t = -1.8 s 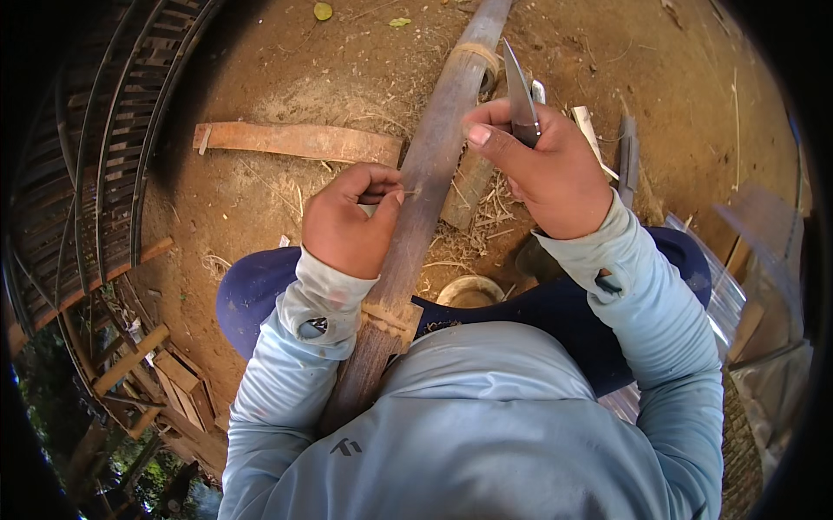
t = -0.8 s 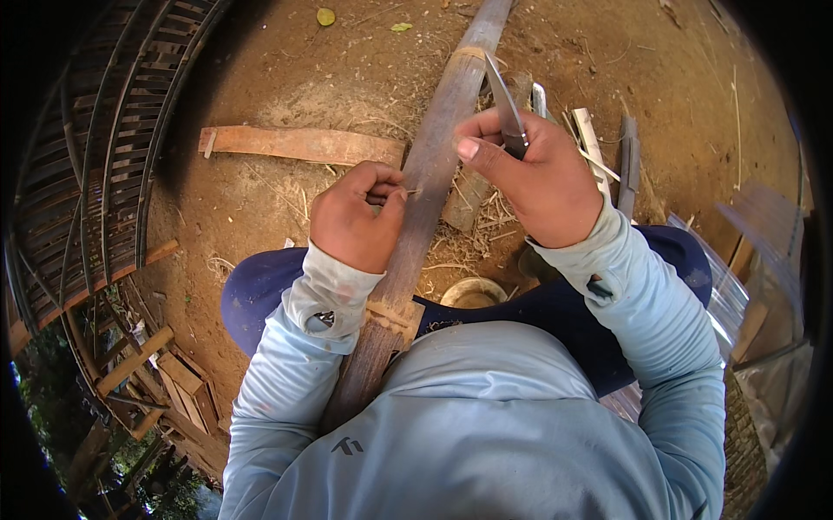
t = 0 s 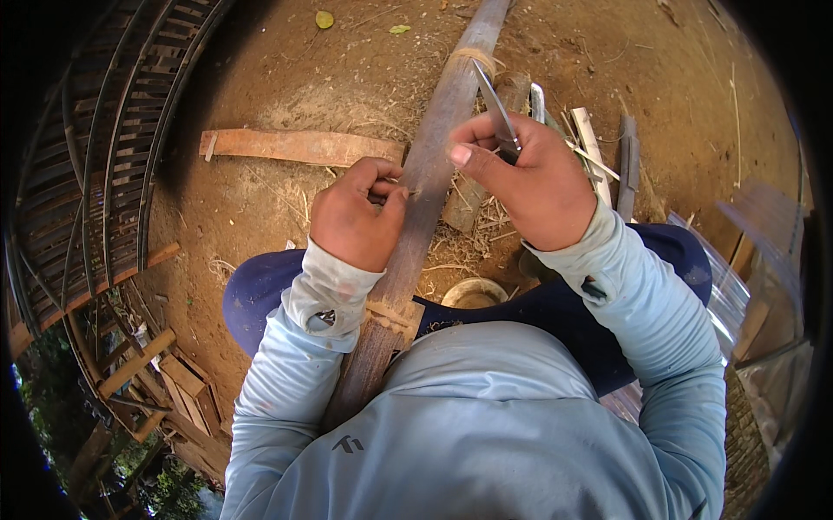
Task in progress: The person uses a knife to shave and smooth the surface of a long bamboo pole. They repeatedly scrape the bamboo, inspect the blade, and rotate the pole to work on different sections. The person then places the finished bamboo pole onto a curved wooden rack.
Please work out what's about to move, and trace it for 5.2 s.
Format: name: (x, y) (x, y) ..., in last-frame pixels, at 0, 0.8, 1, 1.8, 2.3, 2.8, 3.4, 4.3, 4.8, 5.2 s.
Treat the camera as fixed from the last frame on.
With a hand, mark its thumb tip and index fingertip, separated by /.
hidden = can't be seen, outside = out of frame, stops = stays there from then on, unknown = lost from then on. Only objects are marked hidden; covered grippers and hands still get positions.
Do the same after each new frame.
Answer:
black-handled knife: (504, 130) (496, 132) (494, 133) (491, 151) (500, 156) (472, 177) (447, 237) (516, 167) (449, 246) (448, 240)
small thin bamboo peg: (410, 191) (413, 192) (411, 191) (420, 175) (431, 195) (416, 168) (430, 188) (450, 216) (456, 225) (461, 215)
left hand: (401, 194)/(392, 175) (402, 194)/(403, 172) (403, 193)/(399, 169) (394, 178)/(392, 149) (423, 206)/(442, 208) (398, 186)/(415, 194) (415, 242)/(434, 223) (427, 238)/(432, 246) (434, 249)/(444, 252) (430, 246)/(438, 244)
right hand: (458, 153)/(462, 151) (453, 160)/(456, 159) (450, 159)/(454, 159) (416, 193)/(426, 174) (441, 201)/(446, 190) (467, 213)/(454, 175) (445, 256)/(402, 172) (510, 170)/(475, 98) (450, 257)/(455, 226) (452, 246)/(456, 224)

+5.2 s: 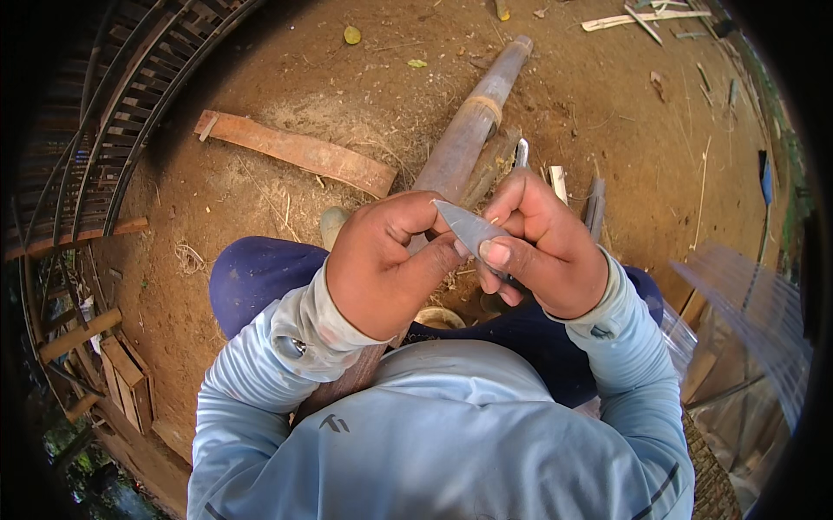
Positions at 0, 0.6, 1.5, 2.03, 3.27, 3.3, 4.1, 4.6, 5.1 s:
black-handled knife: (482, 238) (521, 194) (473, 233) (469, 229) (471, 233) (471, 234) (468, 228) (467, 226) (476, 223)
small thin bamboo peg: (492, 221) (461, 194) (472, 210) stops
left hand: (463, 241)/(466, 243) (448, 208)/(457, 222) (447, 243)/(456, 231) (439, 238)/(461, 230) (451, 243)/(460, 232) (451, 243)/(461, 232) (452, 239)/(467, 230) (453, 240)/(469, 229) (449, 239)/(457, 228)
right hand: (489, 241)/(486, 227) (527, 201)/(501, 166) (464, 262)/(481, 191) (454, 251)/(470, 195) (456, 259)/(481, 192) (456, 258)/(481, 191) (452, 250)/(475, 197) (455, 247)/(473, 197) (472, 241)/(482, 182)

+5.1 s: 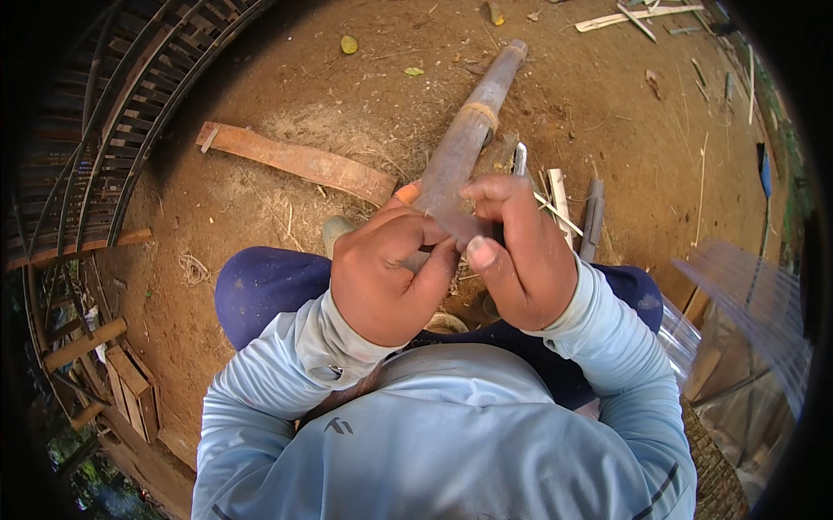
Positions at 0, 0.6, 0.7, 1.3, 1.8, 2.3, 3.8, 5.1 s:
black-handled knife: (471, 230) (464, 232) (466, 231) (461, 227) (467, 229) (465, 229) (463, 233) (493, 200)
left hand: (446, 246)/(454, 235) (439, 240)/(450, 231) (440, 241)/(450, 232) (445, 244)/(437, 256) (441, 237)/(451, 238) (438, 243)/(455, 234) (445, 244)/(459, 234) (450, 236)/(451, 248)
right hand: (467, 248)/(476, 190) (452, 256)/(470, 198) (451, 256)/(471, 200) (452, 250)/(466, 202) (461, 244)/(467, 196) (459, 245)/(463, 200) (455, 253)/(465, 205) (502, 205)/(472, 173)

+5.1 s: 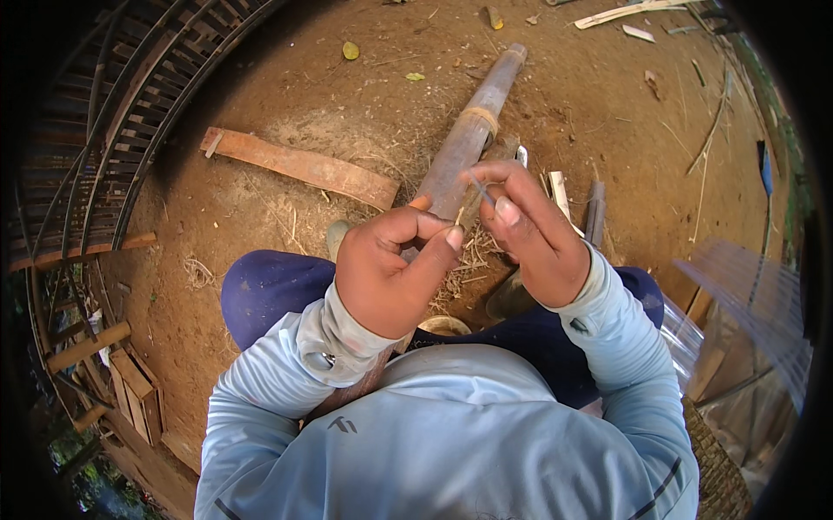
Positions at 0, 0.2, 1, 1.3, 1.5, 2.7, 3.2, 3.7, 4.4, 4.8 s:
black-handled knife: (492, 201) (476, 232) (472, 247) (509, 190) (515, 206) (473, 251) (493, 238) (470, 252) (480, 256) (468, 259)
small thin bamboo peg: (458, 218) (455, 211) (468, 233) (474, 243) (465, 226) (479, 230) (462, 234) (476, 230) stops
left hand: (451, 237)/(452, 250) (445, 236)/(453, 238) (447, 248)/(463, 237) (454, 250)/(458, 250) (451, 245)/(450, 248) (449, 251)/(462, 253) (455, 242)/(461, 250) (454, 254)/(468, 253) (454, 248)/(464, 252) (445, 257)/(459, 248)
right hand: (500, 206)/(471, 176) (482, 242)/(461, 191) (471, 262)/(461, 219) (503, 210)/(495, 170) (513, 212)/(495, 171) (481, 250)/(476, 236) (497, 235)/(473, 201) (477, 248)/(472, 238) (487, 253)/(462, 215) (477, 257)/(450, 205)

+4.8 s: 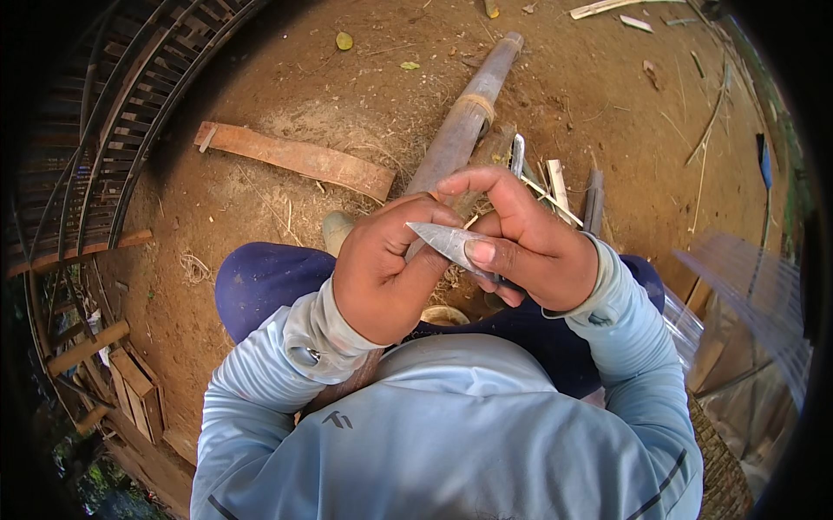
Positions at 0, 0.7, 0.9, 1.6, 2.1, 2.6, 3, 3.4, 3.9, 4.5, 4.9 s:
black-handled knife: (466, 248) (545, 159) (510, 200) (465, 249) (524, 193) (464, 244) (471, 248) (482, 236) (467, 250) (510, 209) (466, 244)
left hand: (442, 246)/(457, 237) (459, 245)/(456, 256) (447, 234)/(448, 244) (446, 253)/(459, 238) (452, 238)/(458, 246) (453, 244)/(465, 248) (454, 248)/(461, 246) (452, 236)/(459, 248) (450, 250)/(461, 246) (454, 233)/(464, 249) (456, 241)/(467, 245)
right hand: (474, 246)/(447, 193) (549, 151)/(527, 97) (521, 191)/(490, 131) (475, 243)/(445, 173) (534, 180)/(507, 118) (473, 245)/(445, 171) (482, 240)/(455, 161) (494, 233)/(468, 155) (478, 248)/(447, 162) (517, 201)/(490, 125) (474, 242)/(450, 155)

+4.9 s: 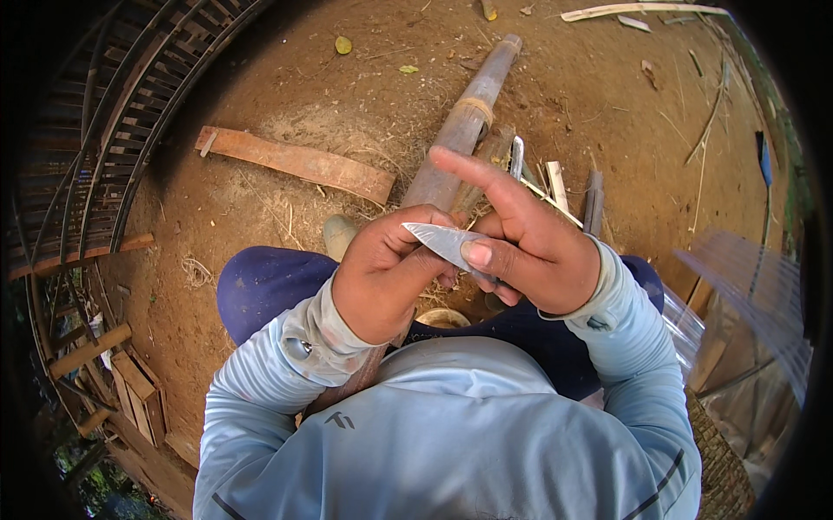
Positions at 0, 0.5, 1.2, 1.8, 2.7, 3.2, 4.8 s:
black-handled knife: (462, 248) (507, 210) (473, 247) (529, 165) (468, 241) (554, 169) (465, 251)
left hand: (452, 245)/(464, 249) (452, 240)/(452, 249) (452, 255)/(462, 245) (456, 248)/(448, 262) (451, 250)/(463, 246) (454, 248)/(452, 259) (449, 248)/(458, 260)
right hand: (470, 246)/(445, 160) (511, 204)/(484, 127) (484, 244)/(456, 153) (534, 157)/(504, 121) (476, 241)/(461, 226) (557, 155)/(528, 138) (478, 247)/(462, 232)

